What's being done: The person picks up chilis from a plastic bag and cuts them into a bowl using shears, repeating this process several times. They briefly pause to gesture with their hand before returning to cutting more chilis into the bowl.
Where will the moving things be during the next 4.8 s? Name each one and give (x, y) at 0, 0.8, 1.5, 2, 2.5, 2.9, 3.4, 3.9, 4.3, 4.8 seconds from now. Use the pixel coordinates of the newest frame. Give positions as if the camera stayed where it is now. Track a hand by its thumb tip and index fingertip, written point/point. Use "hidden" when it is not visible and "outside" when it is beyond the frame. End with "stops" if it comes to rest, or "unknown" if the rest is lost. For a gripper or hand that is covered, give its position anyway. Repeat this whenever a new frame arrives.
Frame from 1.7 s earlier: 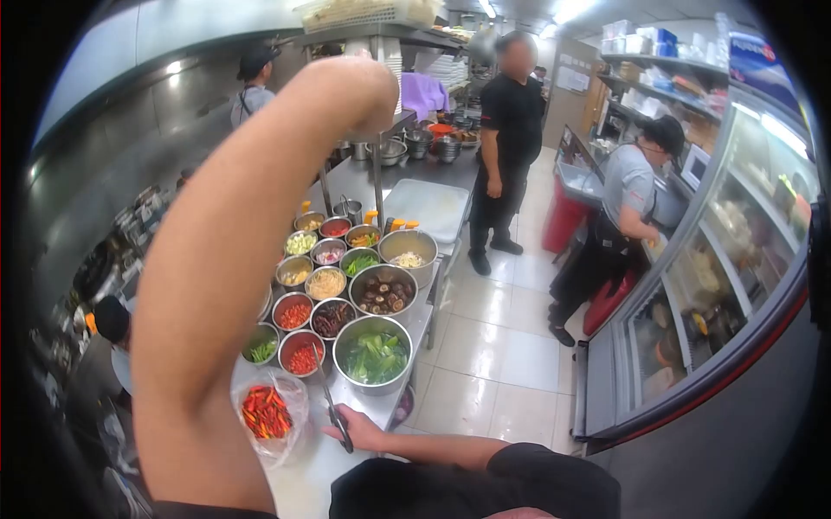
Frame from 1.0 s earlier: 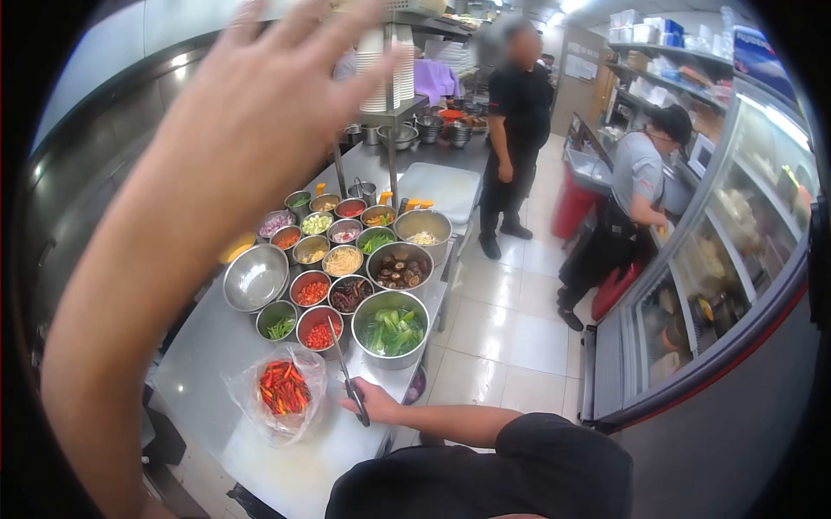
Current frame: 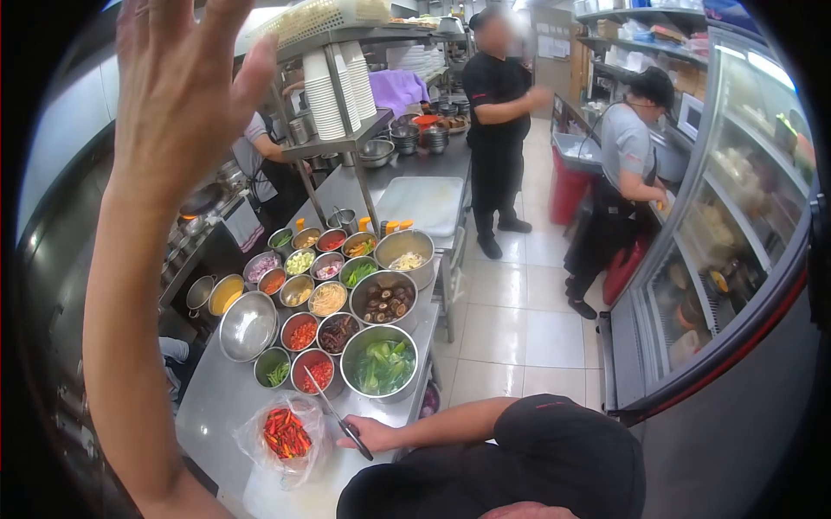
black-handled kitchen shears: (338, 416) (318, 452) (330, 438) (337, 429) (345, 432) (344, 431) (345, 431) (325, 398) stops
red chili: hidden hidden hidden hidden hidden hidden (289, 444) (290, 385) (301, 376) (307, 375)
left hand: (233, 33)/outside outside unknown
right hand: (339, 444)/(343, 430) (358, 453)/(337, 436) unknown

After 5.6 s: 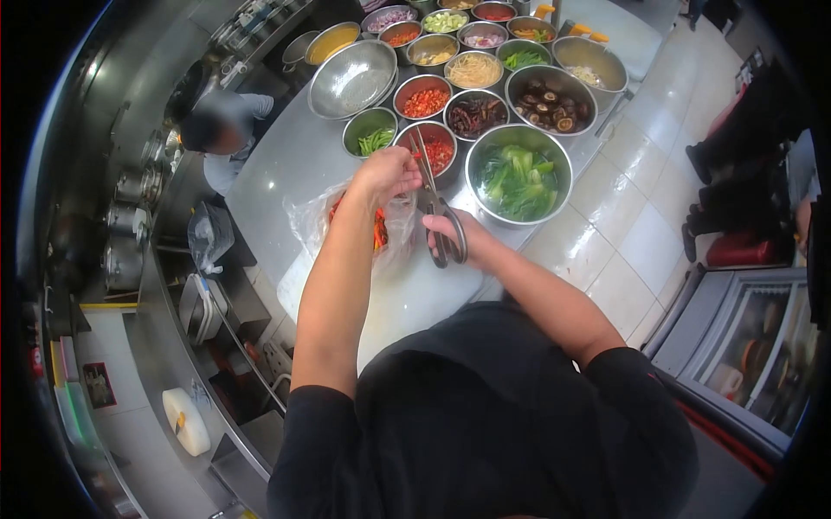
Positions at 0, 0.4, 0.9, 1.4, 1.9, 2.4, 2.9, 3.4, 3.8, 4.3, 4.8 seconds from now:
black-handled kitchen shears: (432, 197) (432, 200) (433, 198) (437, 203) (430, 221) (431, 223) (426, 225) (431, 225) (431, 223) (429, 199) (429, 205)
red chili: hidden hidden hidden hidden hidden hidden hidden hidden (342, 222) (398, 154) (407, 157)
left hand: (410, 158)/(414, 161) (412, 156)/(415, 162) (414, 155)/(418, 160) (408, 151)/(411, 158) (276, 328)/(267, 320) (337, 223)/(339, 218) (343, 231)/(340, 229) (347, 219)/(342, 220) (338, 220)/(337, 222) (385, 162)/(394, 160) (397, 163)/(406, 162)
right hand: (426, 217)/(425, 226) (426, 218)/(428, 228) (427, 216)/(429, 226) (425, 222)/(432, 226) (417, 249)/(422, 240) (418, 254)/(423, 241) (417, 255)/(422, 243) (421, 253)/(424, 243) (420, 252)/(424, 241) (421, 224)/(416, 222) (421, 227)/(421, 231)

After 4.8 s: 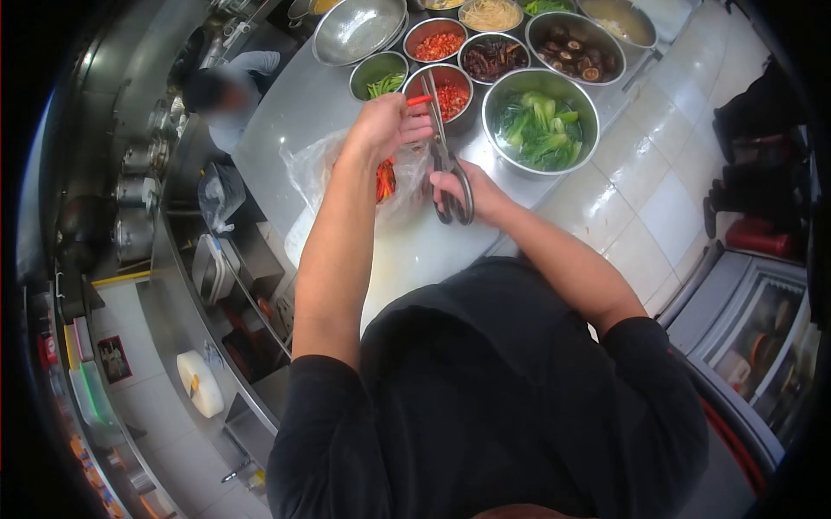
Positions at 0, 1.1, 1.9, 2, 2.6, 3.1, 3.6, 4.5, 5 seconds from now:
left hand: (406, 105)/(417, 105) (420, 92)/(426, 98) (423, 94)/(430, 101) (424, 95)/(429, 102) (426, 90)/(430, 98) (400, 99)/(403, 104) (287, 284)/(283, 272) (307, 277)/(307, 274) (308, 276)/(304, 267)
right hand: (433, 173)/(433, 178) (437, 172)/(439, 177) (437, 176)/(442, 180) (438, 176)/(444, 179) (432, 177)/(440, 174) (433, 187)/(447, 182) (433, 193)/(446, 185) (433, 197)/(449, 187) (434, 196)/(453, 192)

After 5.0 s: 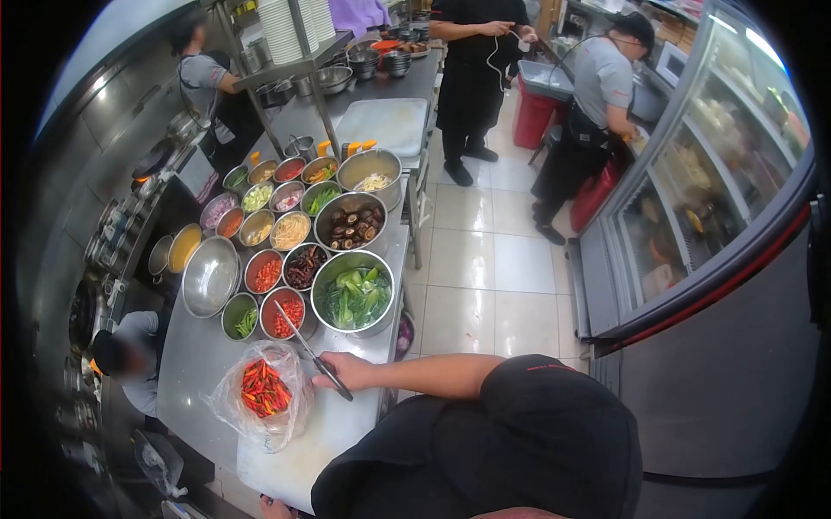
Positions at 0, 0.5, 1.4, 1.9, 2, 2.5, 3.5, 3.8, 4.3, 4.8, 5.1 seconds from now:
left hand: (272, 495)/(265, 491) (274, 500)/(260, 493) (240, 482)/(225, 480) (271, 407)/(267, 402) (276, 407)/(268, 403) (284, 405)/(265, 399) (264, 394)/(259, 396) (259, 400)/(253, 397) (250, 392)/(243, 390) (245, 393)/(217, 374) (248, 396)/(237, 378)

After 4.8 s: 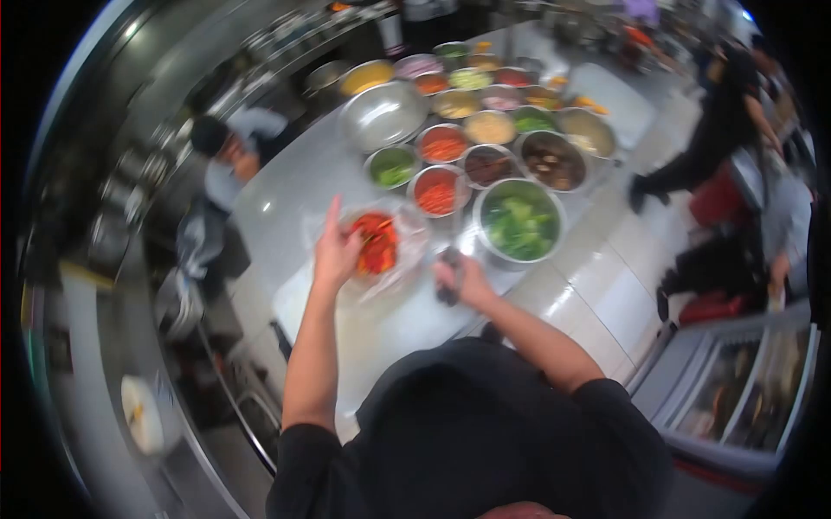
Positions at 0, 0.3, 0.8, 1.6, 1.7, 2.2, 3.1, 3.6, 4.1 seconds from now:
black-handled kitchen shears: (453, 249) (453, 246) (456, 245) (452, 246) (448, 246) (444, 230) (446, 227) (443, 228) (439, 227)
red chili: hidden hidden hidden (361, 227) (382, 199) (426, 192) stops
left hand: (355, 235)/(340, 201) (356, 240)/(357, 217) (377, 241)/(377, 234) (358, 229)/(356, 238) (367, 207)/(372, 214) (413, 187)/(424, 193) (417, 188)/(426, 194) (423, 190)/(428, 193) (424, 189)/(426, 194)
right hand: (436, 270)/(441, 261) (436, 265)/(441, 260) (437, 266)/(442, 256) (435, 269)/(441, 257) (434, 267)/(435, 255) (438, 243)/(429, 249) (437, 247)/(429, 249) (437, 246)/(432, 254) (431, 246)/(424, 251)

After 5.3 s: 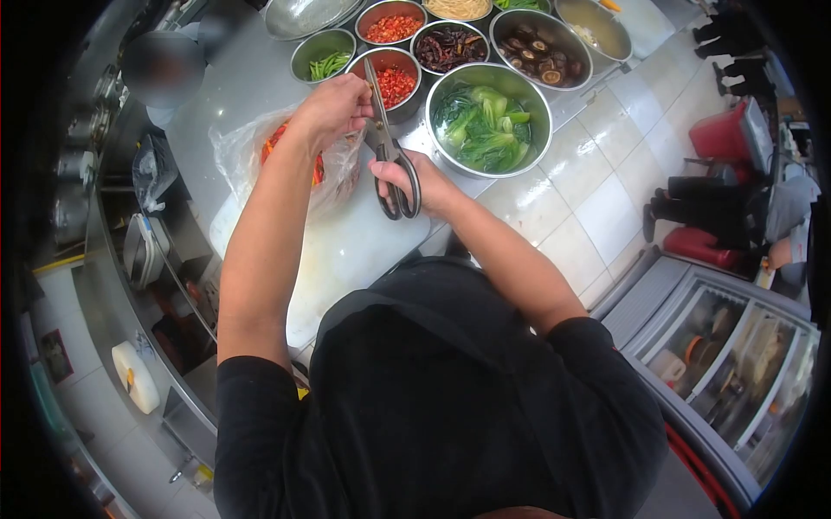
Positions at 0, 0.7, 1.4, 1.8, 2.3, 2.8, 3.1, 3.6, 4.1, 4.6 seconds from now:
red chili: hidden hidden hidden (256, 162) (354, 84) (368, 90) (369, 88) (365, 85) (366, 83) hidden
left hand: (368, 87)/(371, 93) (205, 245)/(197, 235) (270, 146)/(274, 138) (254, 164)/(253, 163) (340, 86)/(352, 91) (358, 88)/(365, 94) stops
right hand: (374, 164)/(373, 168) (361, 184)/(370, 172) (366, 189)/(375, 176) (364, 188)/(373, 174) (367, 167)/(363, 154) (369, 170)/(368, 169) (372, 172)/(372, 167) (367, 168)/(368, 169) (365, 167)/(369, 168) (366, 174)/(371, 169)

